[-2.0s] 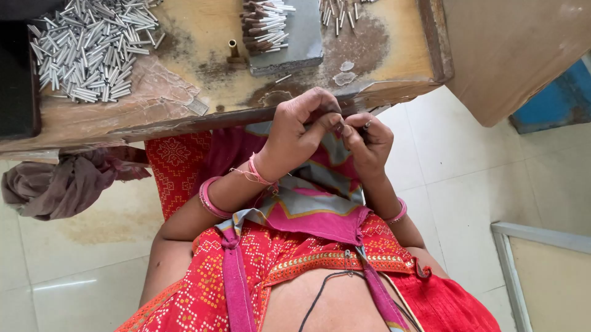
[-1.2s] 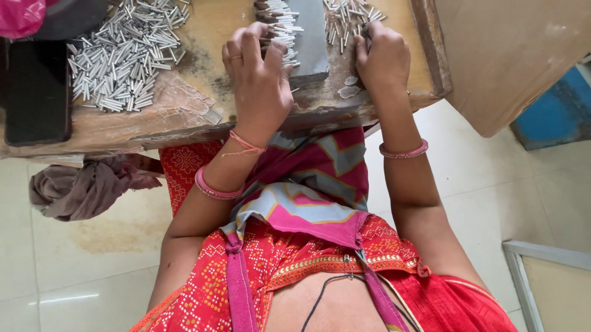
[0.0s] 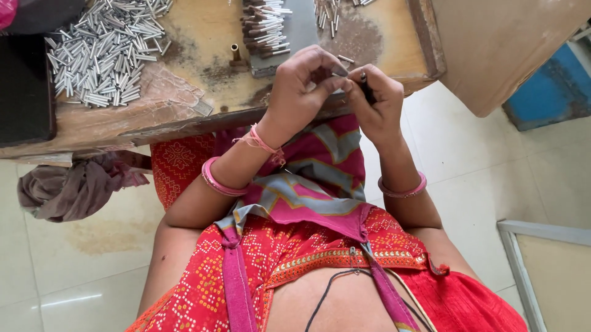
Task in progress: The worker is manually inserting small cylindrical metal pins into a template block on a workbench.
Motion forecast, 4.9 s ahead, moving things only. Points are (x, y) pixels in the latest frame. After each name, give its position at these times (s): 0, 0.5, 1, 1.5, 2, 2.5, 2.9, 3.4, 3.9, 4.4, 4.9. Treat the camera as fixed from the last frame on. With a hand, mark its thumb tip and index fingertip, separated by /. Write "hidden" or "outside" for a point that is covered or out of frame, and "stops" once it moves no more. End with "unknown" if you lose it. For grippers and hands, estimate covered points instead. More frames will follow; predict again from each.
thin black hand tool with metal tip: (367, 88) (360, 117) (356, 123) (360, 122) (364, 124) (362, 129) (360, 127) (361, 123) (370, 73) (365, 70) (364, 89)
small silver metal tube: (339, 77) (346, 93) (345, 101) (335, 102) (342, 113) (340, 108) (341, 116) (341, 113) (319, 69) hidden hidden
small silver metal tube: (345, 59) (345, 59) (345, 59) (345, 59) (345, 59) (345, 59) (345, 59) (345, 59) (345, 59) (339, 67) (331, 86)
left hand: (341, 81)/(337, 69) (339, 87)/(337, 82) (335, 94)/(333, 91) (336, 108)/(336, 103) (334, 104)/(333, 101) (340, 115)/(333, 112) (338, 107)/(334, 103) (337, 104)/(335, 97) (310, 69)/(312, 62) (326, 60)/(323, 49) (326, 73)/(323, 72)
right hand: (347, 80)/(349, 84) (347, 98)/(347, 73) (344, 104)/(345, 76) (343, 113)/(344, 107) (347, 116)/(350, 117) (343, 121)/(347, 117) (345, 118)/(345, 119) (346, 117)/(343, 120) (358, 62)/(355, 68) (341, 75)/(346, 76) (339, 92)/(335, 75)

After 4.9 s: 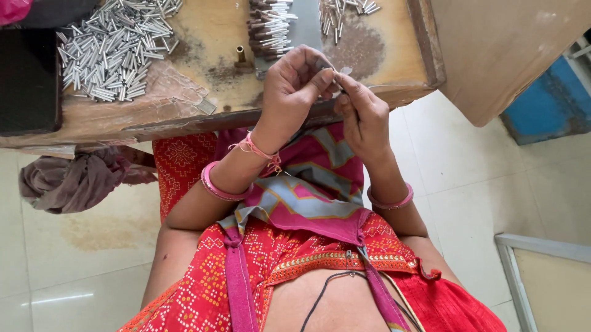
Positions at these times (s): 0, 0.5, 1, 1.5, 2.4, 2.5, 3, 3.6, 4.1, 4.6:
thin black hand tool with metal tip: (367, 90) (365, 109) (364, 128) (361, 128) (369, 132) (382, 116) (350, 50) (372, 69) (371, 91) (369, 111)
small silver metal tube: (337, 85) (337, 102) (341, 113) (340, 112) (340, 120) (328, 103) hidden hidden hidden hidden
small silver metal tube: hidden hidden hidden hidden hidden hidden hidden (347, 59) (337, 93) (350, 97)
left hand: (331, 73)/(328, 72) (333, 95)/(329, 91) (337, 108)/(338, 102) (341, 113)/(340, 106) (334, 122)/(331, 111) (322, 104)/(321, 94) (276, 24)/(273, 15) (338, 63)/(349, 52) (341, 72)/(335, 69) (344, 95)/(342, 90)
right hand: (343, 92)/(340, 74) (336, 106)/(335, 78) (346, 118)/(350, 119) (346, 117)/(348, 118) (352, 119)/(356, 121) (368, 103)/(368, 105) (348, 46)/(354, 43) (358, 69)/(355, 68) (345, 85)/(345, 54) (353, 100)/(351, 96)

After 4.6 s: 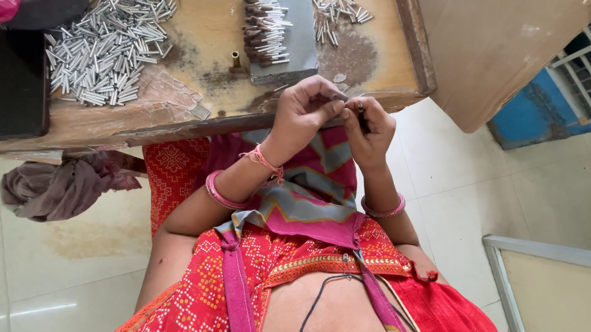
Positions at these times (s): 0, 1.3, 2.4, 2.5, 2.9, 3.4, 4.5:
thin black hand tool with metal tip: (362, 118) (354, 143) (354, 146) (355, 142) (359, 144) (354, 138) (370, 58)
small silver metal tube: (344, 104) (337, 120) (334, 129) (335, 115) (340, 121) (338, 122) hidden
left hand: (339, 103)/(336, 98) (332, 112)/(331, 111) (332, 120)/(332, 119) (332, 119)/(331, 117) (339, 126)/(330, 121) (334, 123)/(331, 109) (345, 55)/(344, 42)
right hand: (346, 108)/(345, 104) (335, 130)/(340, 130) (335, 135)/(338, 134) (337, 134)/(341, 127) (339, 134)/(343, 128) (338, 124)/(339, 123) (351, 59)/(358, 57)

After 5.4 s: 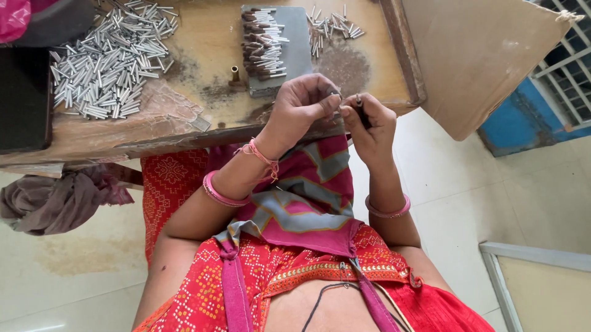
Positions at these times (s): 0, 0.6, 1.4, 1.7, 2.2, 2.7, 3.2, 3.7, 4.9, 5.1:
thin black hand tool with metal tip: (362, 112) (355, 135) (362, 134) (359, 147) (359, 143) (329, 94) (352, 110) (344, 131) (354, 136) (352, 138)
small silver metal tube: (337, 113) (337, 122) (341, 122) (342, 132) (340, 130) hidden hidden hidden hidden hidden
small silver metal tube: hidden hidden hidden (318, 89) (318, 89) (316, 90) (328, 100) (327, 110) (333, 125) (331, 126)
left hand: (336, 100)/(334, 99) (334, 105)/(331, 101) (336, 115)/(335, 107) (339, 127)/(338, 121) (339, 123)/(332, 116) (266, 51)/(263, 44) (327, 96)/(323, 95) (321, 93)/(319, 92) (330, 121)/(331, 114) (328, 118)/(327, 113)
right hand: (344, 106)/(345, 109) (342, 117)/(341, 93) (344, 125)/(348, 127) (343, 135)/(343, 136) (343, 132)/(346, 133) (324, 93)/(327, 89) (332, 104)/(336, 101) (332, 113)/(329, 93) (336, 128)/(341, 129) (336, 129)/(341, 131)

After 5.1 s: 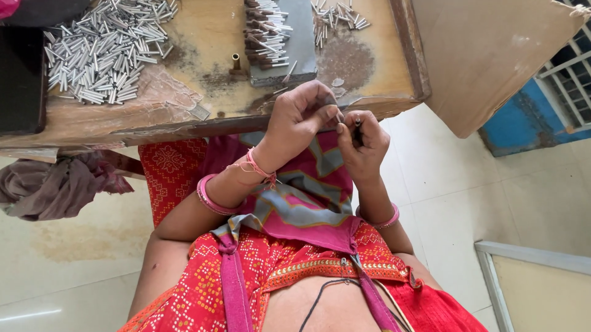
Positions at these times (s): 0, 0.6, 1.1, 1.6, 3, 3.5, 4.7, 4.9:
thin black hand tool with metal tip: (357, 133) (354, 130) (366, 26) (369, 49) hidden (356, 140) (368, 140) (364, 141)
small silver metal tube: hidden hidden hidden (350, 44) (344, 114) (340, 117) (350, 127) (345, 128)
left hand: (334, 111)/(334, 106) (335, 115)/(334, 107) (276, 32)/(277, 23) (344, 99)/(354, 83) (334, 96)/(331, 95) (333, 102)/(332, 99) (350, 122)/(343, 119) (346, 119)/(339, 117)
right hand: (341, 123)/(347, 125) (339, 120)/(341, 123) (368, 32)/(370, 25) (361, 48)/(361, 31) (347, 116)/(345, 90) (342, 123)/(338, 108) (351, 129)/(353, 128) (348, 131)/(350, 131)

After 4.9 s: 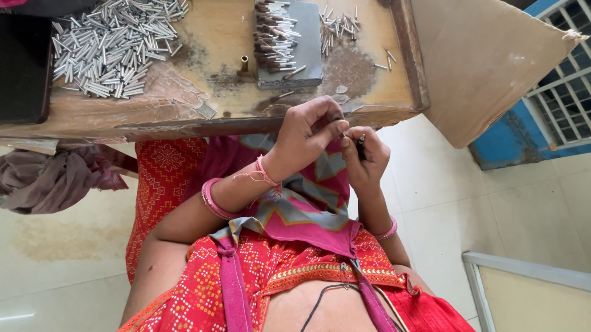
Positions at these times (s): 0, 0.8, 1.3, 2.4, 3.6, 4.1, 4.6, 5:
thin black hand tool with metal tip: (361, 148) (372, 84) hidden (360, 139) (361, 139) (374, 111) (397, 49) (363, 71)
small silver metal tube: (380, 66) (351, 75) (341, 99) (344, 115) (344, 127) (352, 98) hidden hidden
small silver metal tube: (392, 56) (392, 56) (392, 56) (392, 56) (392, 56) (392, 56) (364, 65) (349, 69)
left hand: (344, 126)/(337, 123) (332, 65)/(331, 49) (334, 83)/(331, 83) (336, 98)/(332, 98) (339, 117)/(338, 115) (335, 109)/(336, 96) (305, 51)/(306, 45) (327, 73)/(329, 74)
right hand: (346, 137)/(348, 137) (356, 81)/(361, 81) (346, 106)/(341, 86) (350, 120)/(345, 107) (344, 130)/(348, 132) (362, 100)/(361, 103) (385, 51)/(398, 41) (359, 73)/(368, 73)

